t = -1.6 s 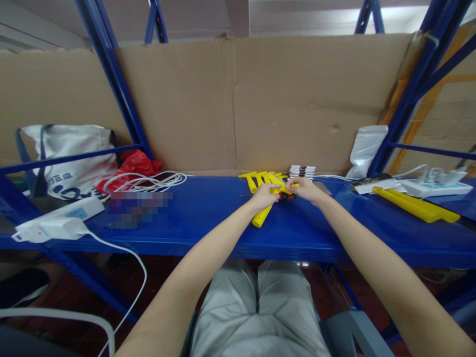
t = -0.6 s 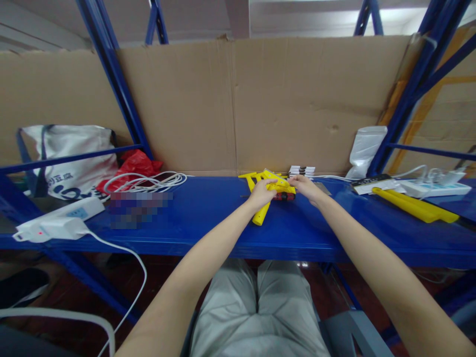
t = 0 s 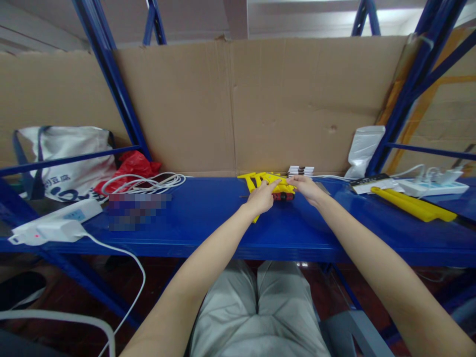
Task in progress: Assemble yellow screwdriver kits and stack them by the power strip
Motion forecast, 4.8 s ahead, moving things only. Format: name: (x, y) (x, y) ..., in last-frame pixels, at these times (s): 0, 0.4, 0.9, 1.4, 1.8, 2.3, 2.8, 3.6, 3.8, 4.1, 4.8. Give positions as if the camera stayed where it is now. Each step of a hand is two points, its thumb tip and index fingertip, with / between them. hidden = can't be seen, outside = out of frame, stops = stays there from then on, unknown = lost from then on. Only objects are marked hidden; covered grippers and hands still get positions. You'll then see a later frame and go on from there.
small metal screw: hidden hidden hidden hidden hidden hidden (311, 189) (293, 173) (287, 175) (285, 177) hidden
left hand: (271, 195)/(279, 180) (267, 198)/(281, 180) (268, 196)/(276, 175) (269, 193)/(263, 171) (270, 194)/(265, 170) (272, 194)/(266, 171) (273, 195)/(267, 171) (281, 197)/(278, 173) (283, 198)/(281, 174) (282, 199)/(281, 176) (282, 195)/(278, 172)
right hand: (283, 179)/(288, 184) (282, 178)/(289, 184) (295, 179)/(291, 182) (319, 191)/(313, 187) (316, 193)/(311, 187) (313, 189)/(311, 190) (313, 190)/(313, 190) (292, 172)/(291, 174) (287, 174)/(287, 177) (286, 177)/(287, 179) (282, 178)/(285, 172)

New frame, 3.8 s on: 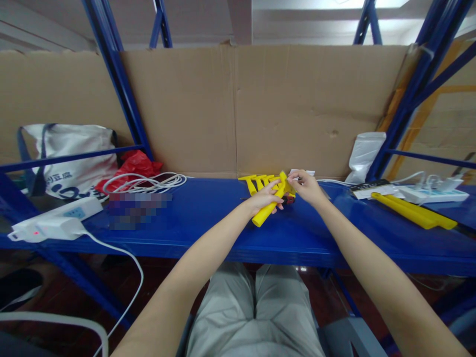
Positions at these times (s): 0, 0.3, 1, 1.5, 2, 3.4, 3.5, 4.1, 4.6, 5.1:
yellow plastic scraper handle: (269, 206) (268, 206) (269, 206) (260, 199) (260, 200) (264, 205) stops
red and black screwdriver: (288, 199) (288, 199) (288, 199) (277, 200) (289, 184) (311, 172) (311, 172) (309, 171) (308, 171) (302, 169)
left hand: (283, 201)/(282, 178) (283, 203)/(282, 179) (283, 198)/(279, 175) (265, 187)/(254, 172) (267, 189)/(258, 176) (276, 197)/(270, 180) (276, 197)/(270, 180) (277, 193)/(275, 181) (274, 196)/(269, 179) (271, 194)/(264, 176)
right hand: (288, 178)/(288, 180) (287, 181)/(288, 183) (283, 181)/(285, 175) (285, 205)/(285, 203) (296, 171)/(299, 180) (342, 154)/(333, 167) (342, 154)/(334, 167) (339, 153)/(331, 164) (332, 154)/(330, 163) (327, 152)/(327, 166)

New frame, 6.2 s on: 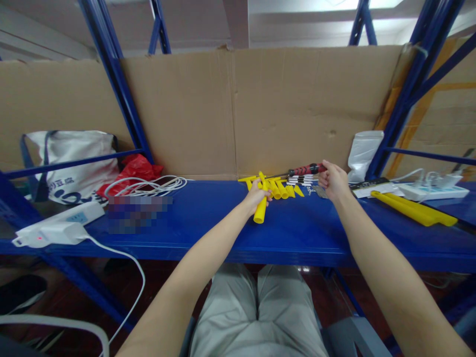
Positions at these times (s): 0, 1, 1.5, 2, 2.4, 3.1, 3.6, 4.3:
right hand: (321, 156)/(327, 168) (319, 158)/(317, 165) (316, 158)/(319, 169) (316, 158)/(312, 165) (315, 159)/(318, 170) (318, 158)/(321, 167) (321, 157)/(319, 165) (317, 159)/(323, 168)

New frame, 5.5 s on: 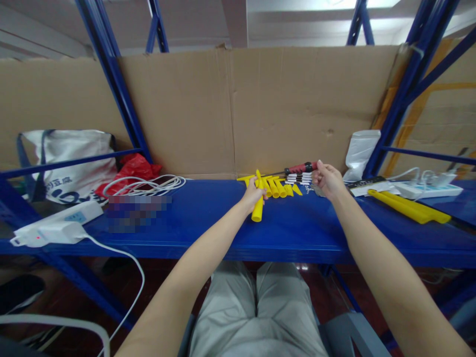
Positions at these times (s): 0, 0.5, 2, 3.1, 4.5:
red and black screwdriver: (297, 170) (299, 172) (297, 170) (305, 176) (283, 198)
left hand: (266, 192)/(258, 176) (266, 193)/(260, 176) (265, 192)/(259, 175) (264, 190)/(256, 174) (264, 195)/(262, 185)
right hand: (314, 157)/(320, 168) (316, 158)/(318, 169) (316, 156)/(318, 168) (321, 166)/(324, 170) (293, 193)/(300, 200)

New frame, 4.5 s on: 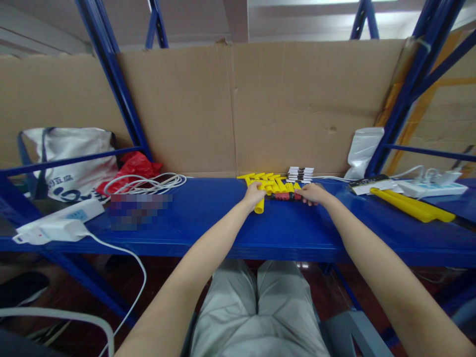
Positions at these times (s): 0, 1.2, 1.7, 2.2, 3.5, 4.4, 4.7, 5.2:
yellow plastic scraper handle: (260, 199) (262, 199) (263, 201) (264, 200) (262, 199) (239, 179) (242, 177) (243, 176)
black and white card sleeve: hidden hidden hidden (303, 176) (282, 167) (276, 172) (270, 175) (268, 179)
left hand: (265, 193)/(263, 183) (267, 191)/(262, 183) (265, 191)/(262, 183) (259, 188)/(257, 180) (269, 194)/(264, 191) (231, 171)/(232, 174) (236, 165)/(240, 172) (245, 166)/(247, 173)
right hand: (294, 192)/(301, 198) (312, 177)/(312, 178) (303, 169)/(307, 162) (306, 174)/(307, 172) (282, 173)/(293, 170) (282, 172)/(289, 172) (276, 178)/(284, 177) (274, 179)/(284, 179)

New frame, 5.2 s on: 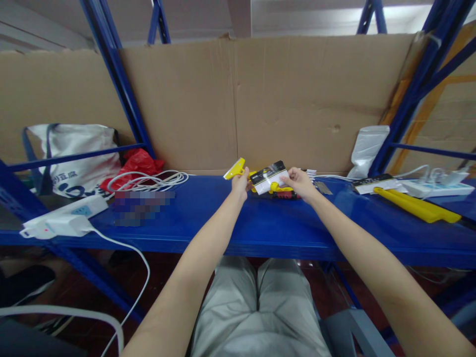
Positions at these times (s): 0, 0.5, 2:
yellow plastic scraper handle: (245, 174) (244, 176) (294, 200)
left hand: (248, 164)/(249, 171) (249, 165)/(251, 170) (270, 179)/(269, 176)

